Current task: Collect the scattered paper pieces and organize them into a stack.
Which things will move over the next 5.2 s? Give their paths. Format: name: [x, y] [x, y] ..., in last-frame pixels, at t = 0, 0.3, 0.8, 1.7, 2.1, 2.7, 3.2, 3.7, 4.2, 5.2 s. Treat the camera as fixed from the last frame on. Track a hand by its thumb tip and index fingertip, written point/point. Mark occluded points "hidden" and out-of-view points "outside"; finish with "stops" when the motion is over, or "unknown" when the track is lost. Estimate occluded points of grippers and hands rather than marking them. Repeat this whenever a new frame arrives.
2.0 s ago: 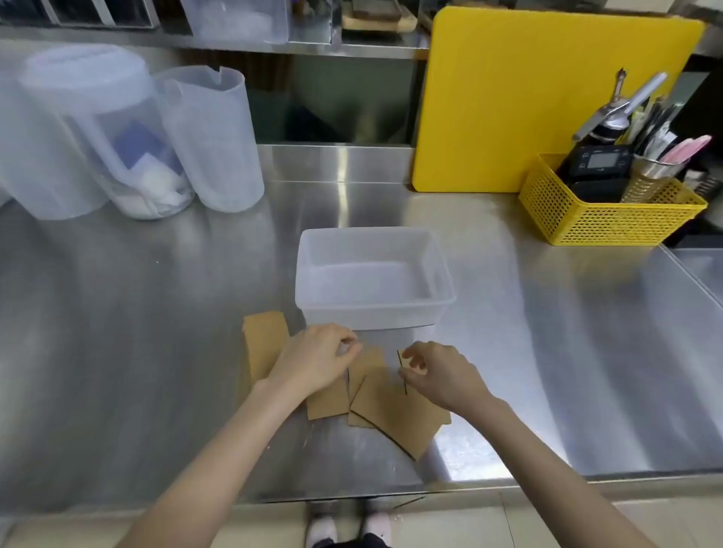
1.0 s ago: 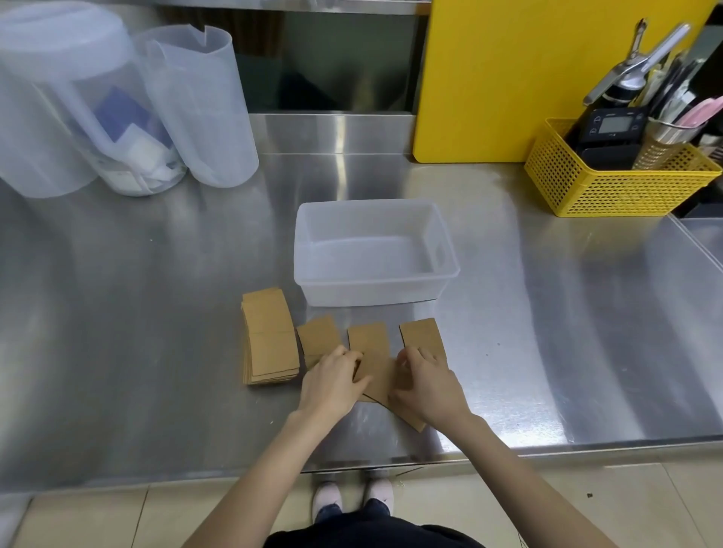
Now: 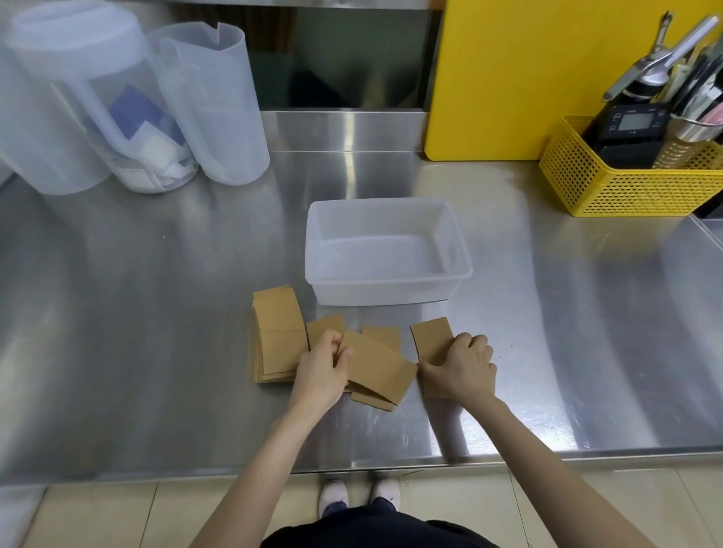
brown cardboard sleeve: [375, 365] [375, 362] [354, 345] [319, 330] [305, 329] [325, 332] [339, 340] [314, 329] [248, 323] [290, 327]
brown cardboard sleeve: [435, 353] [437, 337] [386, 355] hidden hidden hidden hidden hidden hidden hidden
brown cardboard sleeve: [381, 342] [381, 342] [381, 342] [376, 372] [374, 367] [393, 337] [367, 347] [324, 329] hidden hidden
brown cardboard sleeve: [324, 330] [324, 330] [324, 330] [324, 330] [324, 330] [324, 330] [324, 330] [324, 330] [311, 356] [363, 321]
left hand: [349, 345]/[347, 347] [344, 342]/[345, 341] [344, 333]/[342, 323] [291, 324]/[284, 309] [276, 326]/[271, 312] [305, 327]/[304, 311] [340, 332]/[339, 319] [285, 322]/[283, 310] [215, 327]/[216, 317] [258, 324]/[259, 311]
right hand: [420, 361]/[457, 347] [453, 333]/[449, 311] [402, 332]/[388, 317] [372, 352]/[383, 321] [380, 350]/[390, 324] [383, 294]/[370, 294] [344, 310]/[339, 303] [367, 290]/[350, 294] [322, 352]/[335, 308] [394, 292]/[388, 277]

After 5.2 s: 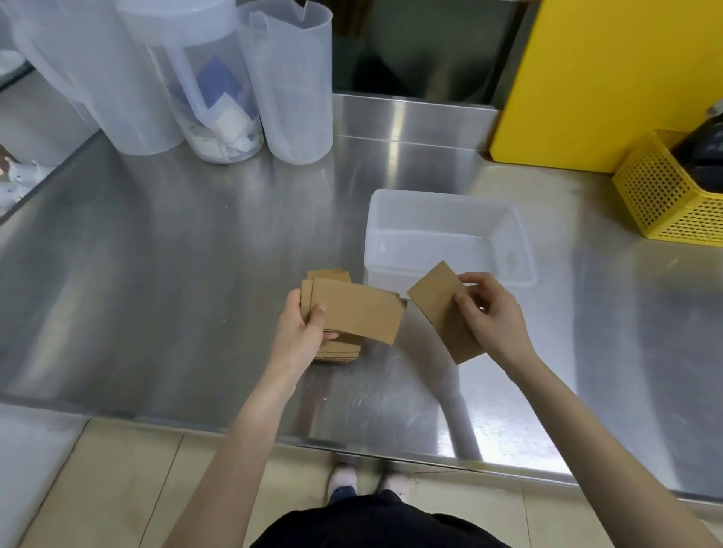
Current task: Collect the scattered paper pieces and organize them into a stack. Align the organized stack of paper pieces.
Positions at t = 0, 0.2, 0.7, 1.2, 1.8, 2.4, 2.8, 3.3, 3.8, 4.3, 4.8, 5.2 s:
brown cardboard sleeve: [352, 310] [378, 315] [415, 328] [440, 331] [448, 347] [445, 346] [441, 337] [370, 304] [336, 310] hidden hidden hidden
brown cardboard sleeve: [450, 313] [439, 318] [431, 335] hidden hidden hidden hidden hidden hidden hidden hidden hidden
stack of brown cardboard sleeves: [336, 343] [336, 343] [336, 343] [336, 343] [336, 343] [336, 343] [336, 343] [336, 343] [336, 343] [331, 315] stops
left hand: [319, 302]/[321, 289] [353, 303]/[355, 288] [401, 315]/[393, 300] [421, 319]/[418, 299] [429, 345]/[423, 313] [421, 345]/[414, 329] [419, 329]/[409, 307] [347, 281]/[342, 257] [329, 281]/[330, 259] [331, 297]/[301, 271] [332, 303]/[321, 292] [329, 312]/[304, 286]
right hand: [458, 290]/[452, 274] [447, 293]/[436, 280] [422, 311]/[420, 293] [469, 333]/[479, 301] [476, 353]/[477, 316] [470, 353]/[470, 336] [467, 340]/[470, 330] [394, 308]/[395, 309] [345, 321]/[362, 328] [343, 307]/[358, 313] [331, 300]/[340, 304] [329, 312]/[337, 310]

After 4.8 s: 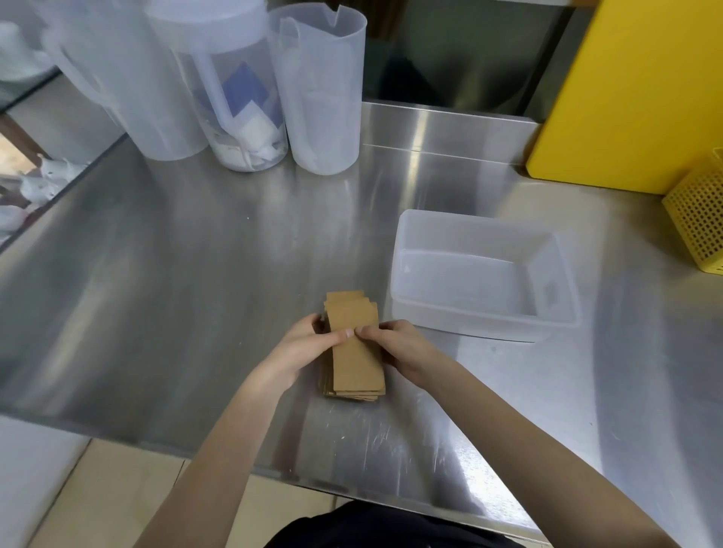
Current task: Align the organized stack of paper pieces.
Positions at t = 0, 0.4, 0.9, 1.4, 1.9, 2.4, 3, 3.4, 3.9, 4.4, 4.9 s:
stack of brown cardboard sleeves: [354, 347] [354, 352] [372, 376] [440, 371] [438, 382] [438, 382] [442, 387] [422, 394] [435, 400] [435, 396] [444, 389]
left hand: [355, 333]/[343, 318] [352, 344]/[325, 311] [374, 381]/[347, 333] [432, 391]/[412, 322] [434, 410]/[421, 354] [438, 407]/[418, 332] [437, 421]/[406, 343] [415, 423]/[393, 349] [413, 428]/[395, 352] [408, 424]/[396, 352] [409, 404]/[400, 345]
right hand: [354, 330]/[362, 331] [351, 344]/[358, 338] [373, 380]/[382, 341] [433, 395]/[457, 341] [432, 410]/[445, 348] [427, 410]/[444, 354] [453, 420]/[452, 354] [433, 418]/[428, 345] [448, 446]/[487, 352] [447, 423]/[465, 366] [452, 418]/[468, 361]

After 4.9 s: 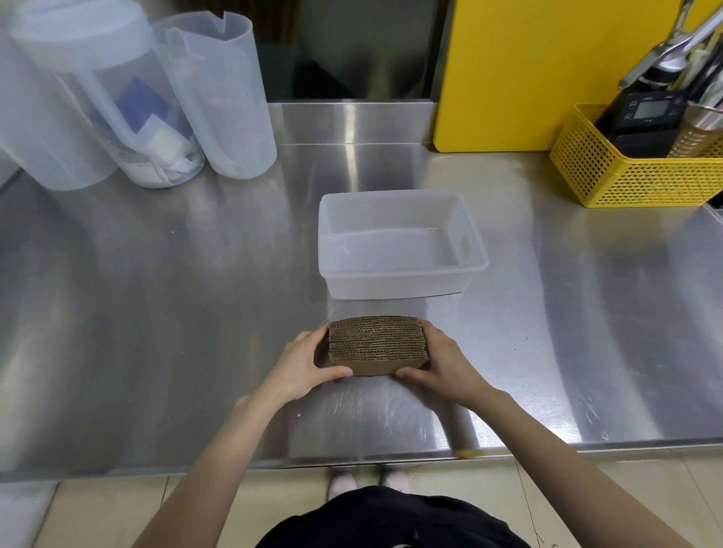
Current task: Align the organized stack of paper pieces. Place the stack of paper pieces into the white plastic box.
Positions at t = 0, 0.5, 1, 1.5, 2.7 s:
stack of brown cardboard sleeves: [377, 345] [380, 338] [381, 275] [374, 220] [352, 250]
left hand: [354, 369]/[339, 320] [353, 358]/[343, 313] [351, 278]/[342, 246] [349, 198]/[347, 192] [352, 221]/[334, 223]
right hand: [394, 372]/[401, 319] [400, 366]/[408, 314] [397, 302]/[411, 251] [384, 237]/[405, 212] [342, 256]/[354, 281]

